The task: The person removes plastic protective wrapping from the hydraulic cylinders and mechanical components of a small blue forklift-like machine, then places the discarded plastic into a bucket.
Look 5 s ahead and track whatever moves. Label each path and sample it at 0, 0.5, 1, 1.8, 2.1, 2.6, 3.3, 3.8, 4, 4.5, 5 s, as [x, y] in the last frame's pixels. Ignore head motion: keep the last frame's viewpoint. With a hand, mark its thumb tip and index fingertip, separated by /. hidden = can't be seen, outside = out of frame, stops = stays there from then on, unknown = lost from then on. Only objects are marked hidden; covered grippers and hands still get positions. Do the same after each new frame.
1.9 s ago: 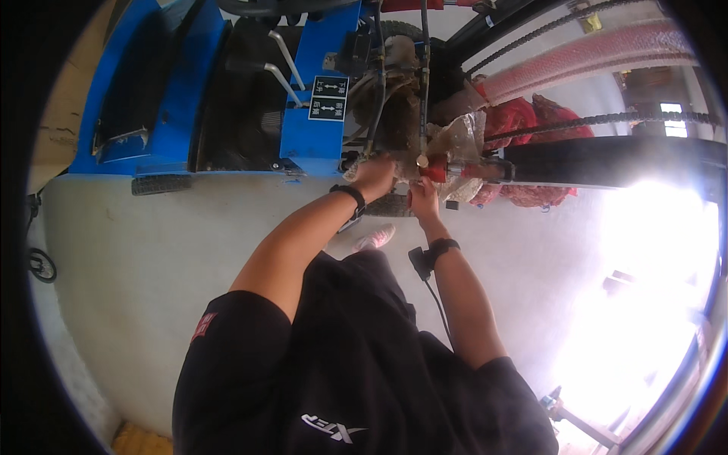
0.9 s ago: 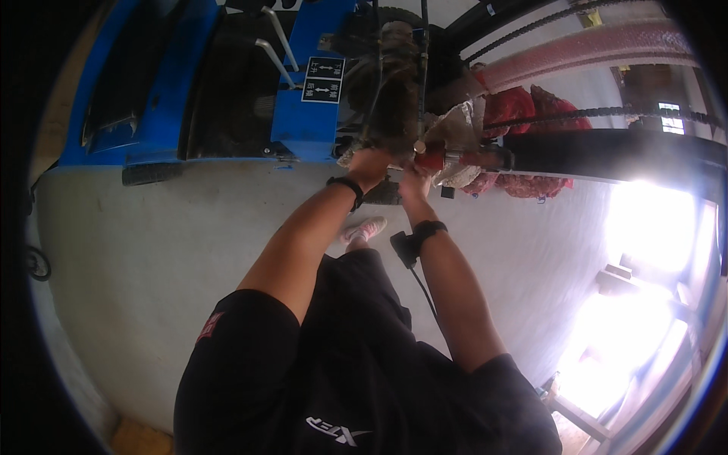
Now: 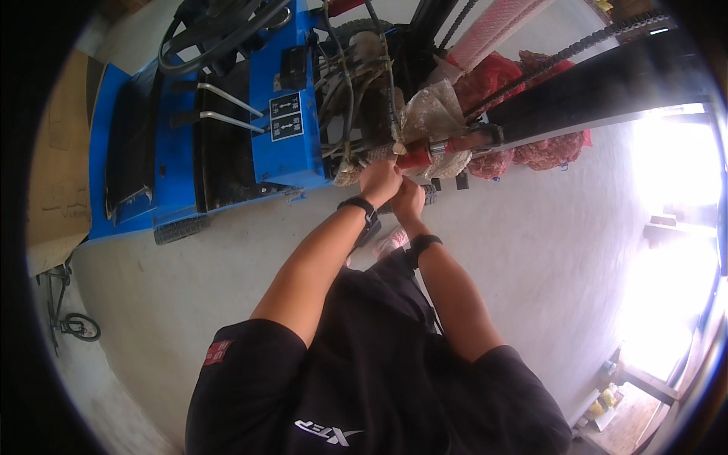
clear stained bubble wrap sheet: [429, 122] [428, 126] [434, 157] [445, 154] [431, 145] [422, 144] [423, 147] [424, 159] [424, 159] [421, 148] [422, 162]
left hand: [397, 167]/[393, 169] [397, 186]/[396, 191] [388, 208]/[383, 203] [391, 178]/[399, 173] [382, 166]/[386, 166] [371, 155]/[370, 154] [372, 157]/[374, 154] [367, 157]/[367, 157] [366, 157]/[367, 157] [357, 147]/[357, 148] [351, 162]/[358, 160]
right hand: [397, 179]/[396, 182] [403, 194]/[400, 186] [390, 158]/[394, 168] [396, 169]/[394, 175] [392, 172]/[389, 170] [387, 180]/[384, 178] [371, 175]/[368, 167] [376, 172]/[373, 168] [375, 179]/[372, 174] [378, 190]/[374, 186] [355, 168]/[352, 169]

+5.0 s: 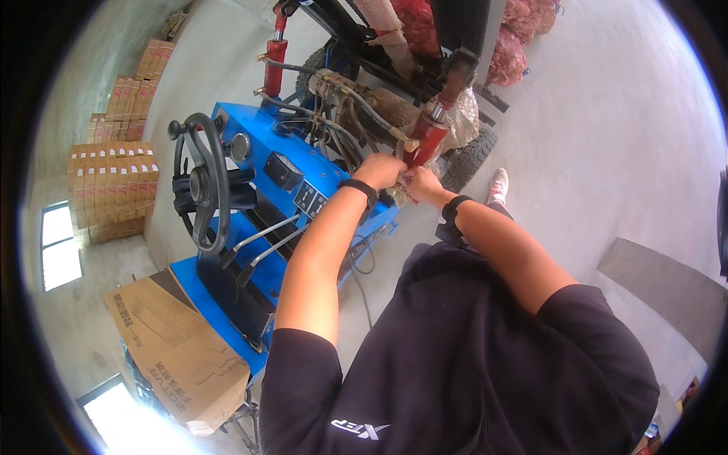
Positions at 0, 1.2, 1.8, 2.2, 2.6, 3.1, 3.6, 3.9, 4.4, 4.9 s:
clear stained bubble wrap sheet: [447, 129] [441, 135] [435, 148] [440, 149] [443, 151] [444, 154] [446, 148] [443, 146] [442, 150] [436, 142]
left hand: [395, 180]/[399, 173] [385, 179]/[385, 178] [384, 172]/[380, 173] [386, 168]/[381, 167] [393, 154]/[386, 155] [409, 191]/[409, 210] [406, 198]/[407, 201] [410, 199]/[412, 205] [417, 204]/[422, 206] [409, 193]/[410, 201]
right hand: [402, 181]/[402, 183] [400, 187]/[395, 181] [423, 198]/[419, 195] [425, 205]/[422, 205] [431, 207]/[426, 208] [429, 208]/[425, 207] [417, 205]/[414, 199] [409, 194]/[408, 191] [412, 202]/[415, 197] [415, 201]/[418, 199]

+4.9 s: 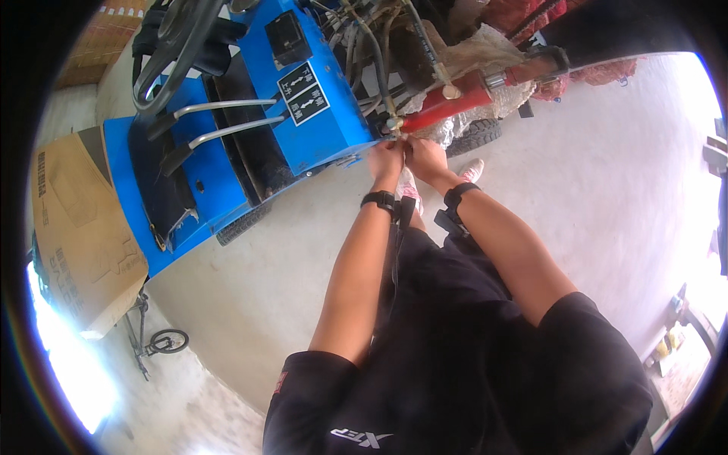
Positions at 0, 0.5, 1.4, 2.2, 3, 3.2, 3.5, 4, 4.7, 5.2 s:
clear stained bubble wrap sheet: [461, 105] [461, 109] [455, 104] [463, 95] [468, 79] [457, 78] [463, 76] [462, 84] [453, 90] [470, 132]
left hand: [403, 137]/[398, 145] [393, 131]/[388, 137] [394, 141]/[394, 145] [394, 146]/[391, 152] [403, 131]/[395, 138] [396, 132]/[391, 137] [400, 126]/[397, 135] [388, 126]/[382, 138] [387, 131]/[389, 136] [412, 160]/[408, 162]
right hand: [406, 148]/[409, 147] [417, 155]/[417, 145] [394, 156]/[397, 139] [402, 161]/[397, 135] [400, 147]/[402, 134] [399, 146]/[400, 139] [408, 152]/[410, 149] [419, 158]/[420, 157] [420, 159]/[420, 157] [442, 178]/[442, 177]

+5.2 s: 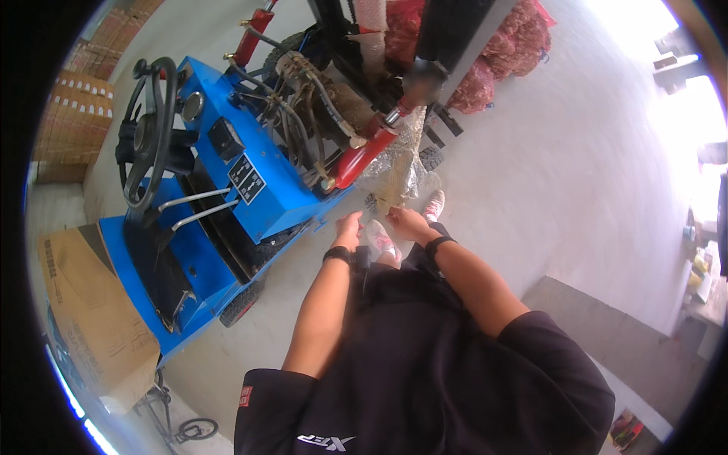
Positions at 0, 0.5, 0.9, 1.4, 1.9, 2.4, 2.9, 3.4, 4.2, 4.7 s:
clear stained bubble wrap sheet: [400, 168] [440, 179] [461, 211] [526, 239] [599, 221] [634, 170] [653, 157] [669, 143] [682, 137] [688, 133]
left hand: [360, 210]/[359, 213] [392, 199]/[389, 199] [429, 123]/[419, 131] [496, 183]/[490, 183] [579, 206]/[577, 195] [624, 163]/[618, 159] [659, 160]/[658, 157] [672, 134]/[673, 131] [682, 129]/[682, 128] [688, 126]/[687, 125]
right hand: [388, 217]/[389, 216] [458, 224]/[458, 227] [496, 244]/[493, 249] [557, 246]/[553, 248] [622, 221]/[618, 219] [646, 181]/[650, 179] [655, 163]/[652, 161] [667, 141]/[667, 142] [682, 131]/[681, 131] [687, 129]/[687, 129]

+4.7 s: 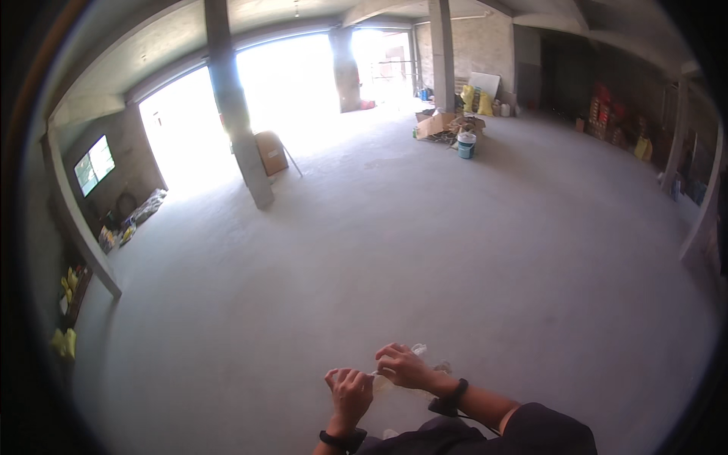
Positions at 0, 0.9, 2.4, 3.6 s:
clear stained bubble wrap sheet: [404, 373] [387, 191] [442, 120] [466, 117]
left hand: [372, 378]/[369, 382] [372, 182]/[370, 182] [434, 117]/[435, 118] [448, 122]/[447, 123]
right hand: [383, 373]/[385, 371] [375, 185]/[374, 185] [446, 119]/[447, 119] [467, 115]/[468, 116]

